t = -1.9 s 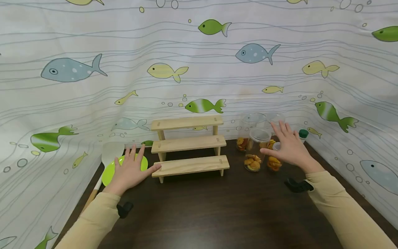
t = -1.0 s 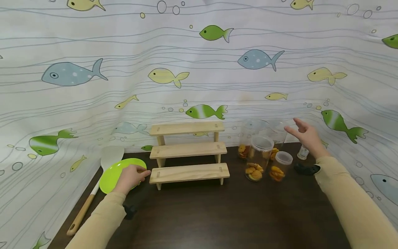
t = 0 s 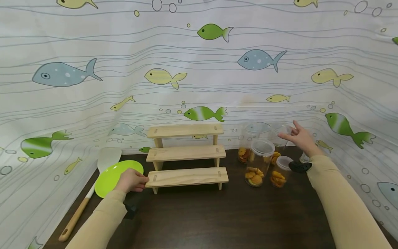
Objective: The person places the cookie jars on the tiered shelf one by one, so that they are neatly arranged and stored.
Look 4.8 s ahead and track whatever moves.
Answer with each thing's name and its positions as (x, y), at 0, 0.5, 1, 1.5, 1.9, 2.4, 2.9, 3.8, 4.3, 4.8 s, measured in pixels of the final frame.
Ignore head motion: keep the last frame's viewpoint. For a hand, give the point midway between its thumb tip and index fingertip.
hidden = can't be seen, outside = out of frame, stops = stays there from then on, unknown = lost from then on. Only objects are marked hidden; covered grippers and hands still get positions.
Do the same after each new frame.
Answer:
tall clear cookie jar: (279, 145) (279, 144) (286, 138) (293, 128) (294, 120) (284, 112) (252, 109) (196, 110) (174, 112) (169, 110)
right hand: (286, 126) (283, 128) (295, 121) (305, 107) (309, 96) (298, 86) (262, 83) (199, 87) (174, 89) (168, 87)

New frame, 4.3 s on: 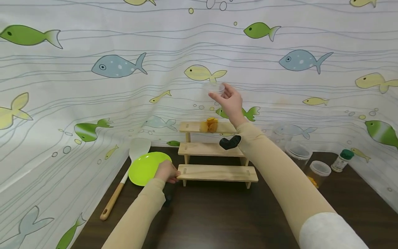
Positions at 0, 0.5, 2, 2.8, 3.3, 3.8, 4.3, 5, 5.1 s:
right hand: (214, 87) (208, 84) (261, 88) (312, 112) (310, 124) (301, 126) (294, 126) (289, 129) (287, 129)

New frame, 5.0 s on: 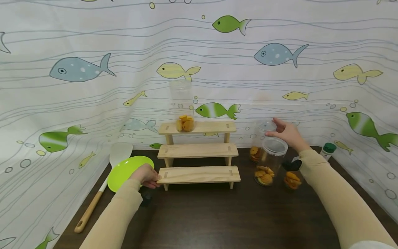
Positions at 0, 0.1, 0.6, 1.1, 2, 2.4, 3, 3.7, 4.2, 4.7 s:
tall clear cookie jar: (261, 139) (261, 139) (264, 138) (273, 133) (273, 115) (263, 107) (232, 105) (220, 104) stops
right hand: (269, 126) (268, 126) (271, 126) (280, 120) (280, 94) (270, 83) (237, 82) (226, 81) (220, 80) (228, 84)

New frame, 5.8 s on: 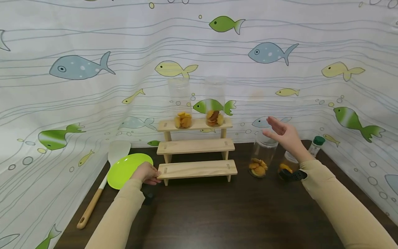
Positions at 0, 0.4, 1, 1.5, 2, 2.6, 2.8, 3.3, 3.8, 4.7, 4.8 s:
medium clear cookie jar: (262, 156) (262, 156) (262, 156) (263, 155) (263, 154) (266, 146) (263, 142) (250, 132) (227, 129) (198, 127) (195, 127)
right hand: (264, 125) (270, 135) (271, 140) (269, 139) (271, 138) (276, 130) (273, 125) (260, 114) (234, 109) (199, 108) (195, 107)

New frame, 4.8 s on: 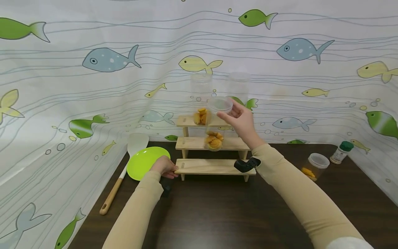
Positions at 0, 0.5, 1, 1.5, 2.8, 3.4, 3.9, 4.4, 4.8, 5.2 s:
medium clear cookie jar: (217, 124) (207, 123) (203, 125) stops
small clear cookie jar: (314, 168) (314, 168) (314, 168) (314, 168) (314, 168) (314, 168) (315, 169) (316, 168) (310, 165) (289, 153)
right hand: (219, 104) (210, 102) (204, 104) (211, 105) (298, 144) (322, 159) (322, 160) (322, 160) (315, 154) (292, 142)

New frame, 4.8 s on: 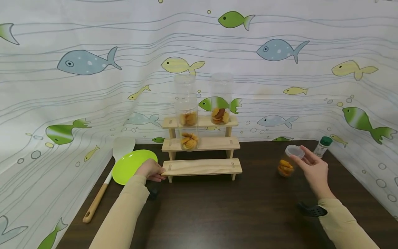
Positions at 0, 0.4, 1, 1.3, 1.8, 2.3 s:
small clear cookie jar: (290, 161) (269, 150) (246, 139) (236, 135) (221, 131) (219, 131)
right hand: (297, 151) (274, 140) (248, 126) (239, 122) (225, 118) (221, 118)

